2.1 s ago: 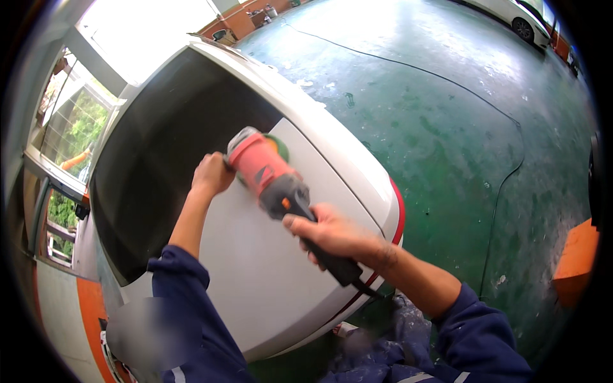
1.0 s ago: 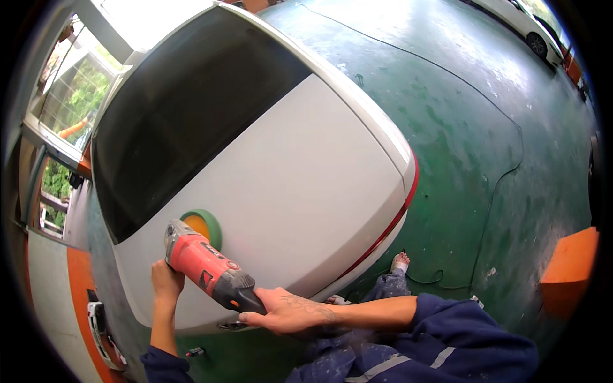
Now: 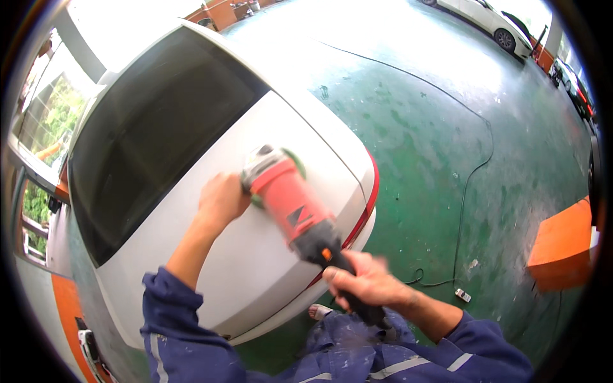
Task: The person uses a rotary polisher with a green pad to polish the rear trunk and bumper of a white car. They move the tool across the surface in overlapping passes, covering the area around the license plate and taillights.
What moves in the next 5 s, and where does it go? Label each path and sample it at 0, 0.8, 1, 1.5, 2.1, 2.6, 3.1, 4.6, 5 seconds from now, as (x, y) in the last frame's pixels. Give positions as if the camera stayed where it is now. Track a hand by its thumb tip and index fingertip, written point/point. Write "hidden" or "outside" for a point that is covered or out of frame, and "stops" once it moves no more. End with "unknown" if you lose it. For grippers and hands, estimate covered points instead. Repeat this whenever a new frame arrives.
red rotary polisher with green pad: (285, 197) (244, 276) (340, 193) (309, 273) (203, 307) (363, 209) (225, 350) (195, 347) (195, 360)
left hand: (239, 193)/(236, 193) (217, 283)/(214, 285) (284, 199)/(280, 199) (259, 288)/(255, 287) (187, 317)/(186, 319) (311, 230)/(311, 233) (208, 362)/(199, 361) (176, 352)/(170, 349) (185, 368)/(179, 365)
right hand: (323, 272)/(329, 278) (316, 339)/(321, 324) (387, 268)/(385, 271) (371, 332)/(374, 327) (260, 347)/(274, 336) (438, 250)/(435, 264) outside/(288, 373) outside/(244, 379) outside

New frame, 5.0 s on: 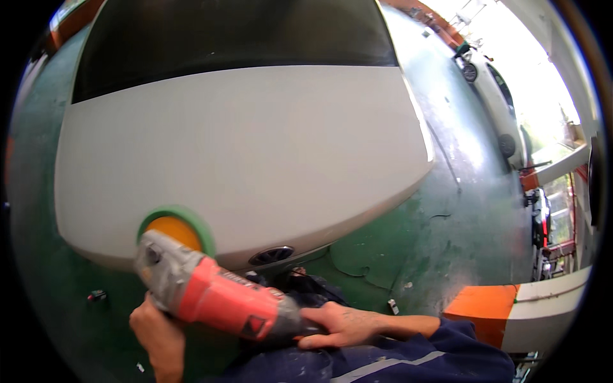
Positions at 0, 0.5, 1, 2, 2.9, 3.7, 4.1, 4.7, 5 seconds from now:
red rotary polisher with green pad: (209, 292) (375, 246) (213, 291) (245, 223) (81, 197) (257, 98) (198, 112) (56, 180) (80, 266)
left hand: (171, 303)/(161, 296) (319, 255)/(318, 258) (156, 294)/(151, 289) (186, 206)/(186, 207) (69, 198)/(69, 198) (217, 91)/(217, 86) (166, 110)/(172, 106) (53, 187)/(52, 190) (73, 264)/(70, 265)
right hand: (302, 344)/(302, 329) (417, 301)/(407, 307) (283, 353)/(281, 344) (284, 328)/(280, 330) (94, 266)/(114, 268) (278, 165)/(279, 209) (221, 195)/(228, 230) (61, 232)/(85, 245) (113, 332)/(141, 328)

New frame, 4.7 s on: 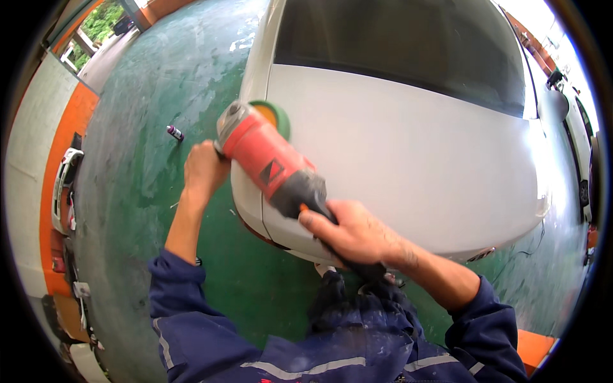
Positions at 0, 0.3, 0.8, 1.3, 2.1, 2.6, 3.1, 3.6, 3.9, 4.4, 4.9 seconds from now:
red rotary polisher with green pad: (258, 150) (296, 259) (458, 289) (343, 304) (340, 280) (351, 281) (343, 283) (354, 271) (340, 278) (381, 294) (345, 286)
left hand: (225, 155)/(219, 158) (257, 252)/(249, 253) (424, 290)/(425, 284) (324, 311)/(323, 309) (332, 294)/(328, 287) (346, 296)/(341, 290) (339, 300)/(335, 294) (346, 288)/(349, 280) (332, 296)/(333, 289) (370, 302)/(367, 297) (339, 302)/(335, 296)
right hand: (303, 220)/(324, 235) (365, 331)/(375, 320) (442, 333)/(446, 324) (344, 311)/(349, 301) (335, 291)/(339, 281) (340, 291)/(342, 283) (347, 297)/(349, 286) (357, 284)/(367, 272) (350, 295)/(356, 282) (388, 314)/(392, 306) (355, 306)/(356, 296)

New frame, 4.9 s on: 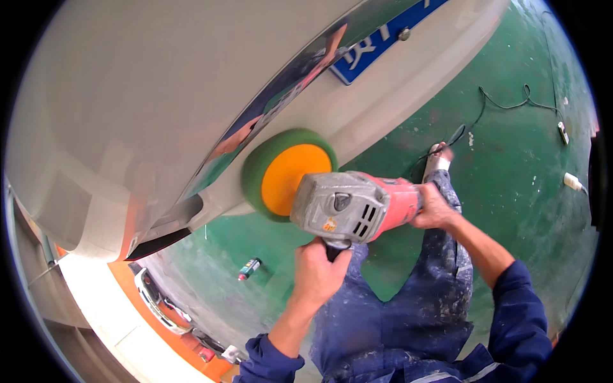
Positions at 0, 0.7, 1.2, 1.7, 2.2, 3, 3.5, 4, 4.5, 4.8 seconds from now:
red rotary polisher with green pad: (356, 204) (335, 190) (319, 233) (320, 233) (338, 219) (391, 205) (326, 234) (464, 148) (311, 227) (309, 212)
left hand: (349, 249)/(337, 242) (321, 260)/(309, 245) (312, 281)/(305, 271) (311, 268)/(301, 260) (321, 251)/(311, 246) (361, 242)/(359, 235) (310, 263)/(313, 262) (443, 187)/(432, 189) (305, 262)/(295, 257) (322, 263)/(316, 251)
right hand: (403, 217)/(395, 198) (367, 216)/(366, 197) (372, 233)/(369, 217) (354, 234)/(351, 215) (371, 230)/(369, 213) (465, 250)/(472, 233) (419, 255)/(426, 239) (518, 197)/(518, 180) (337, 241)/(333, 222) (300, 247)/(298, 229)

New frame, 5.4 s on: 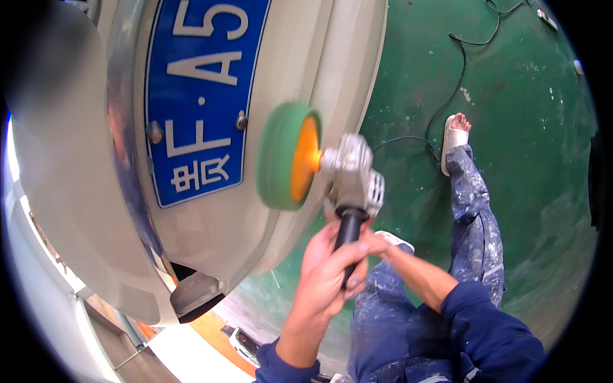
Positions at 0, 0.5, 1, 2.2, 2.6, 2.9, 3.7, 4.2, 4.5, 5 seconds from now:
red rotary polisher with green pad: (349, 177) (319, 229) (391, 67) (396, 102) (379, 149) (425, 3) (428, 15) outside outside outside
left hand: (366, 244)/(366, 231) (335, 282)/(336, 266) (380, 111)/(395, 103) (400, 181)/(407, 162) (387, 238)/(392, 221) (464, 41)/(461, 36) (462, 39)/(460, 37) outside outside outside
right hand: (335, 257)/(324, 221) (334, 283)/(323, 256) (442, 148)/(439, 135) (505, 104)/(496, 88) (501, 108)/(490, 93) outside outside outside outside outside

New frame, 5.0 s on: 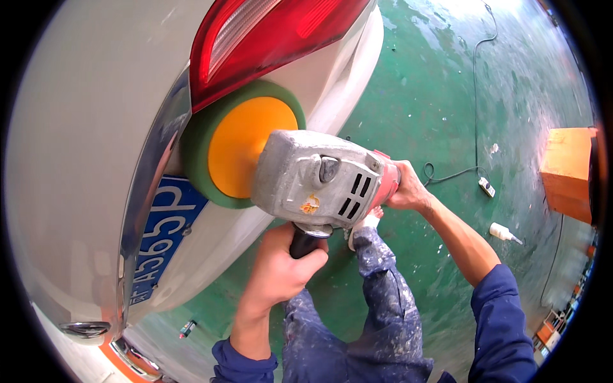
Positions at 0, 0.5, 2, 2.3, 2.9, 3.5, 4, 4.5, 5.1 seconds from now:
red rotary polisher with green pad: (323, 179) (345, 154) (352, 176) (351, 182) (346, 180) (338, 182) (391, 95) (363, 139) (364, 124)
left hand: (317, 254)/(319, 250) (337, 226)/(337, 222) (348, 242)/(348, 238) (352, 246)/(352, 238) (364, 244)/(360, 234) (362, 244)/(356, 236) (438, 132)/(437, 131) (404, 189)/(401, 183) (429, 217)/(409, 195)
right hand: (373, 195)/(366, 170) (381, 179)/(378, 160) (351, 222)/(351, 205) (349, 234)/(349, 210) (340, 242)/(334, 217) (336, 239)/(330, 216) (347, 204)/(340, 174) (348, 224)/(343, 196) (340, 214)/(331, 174)

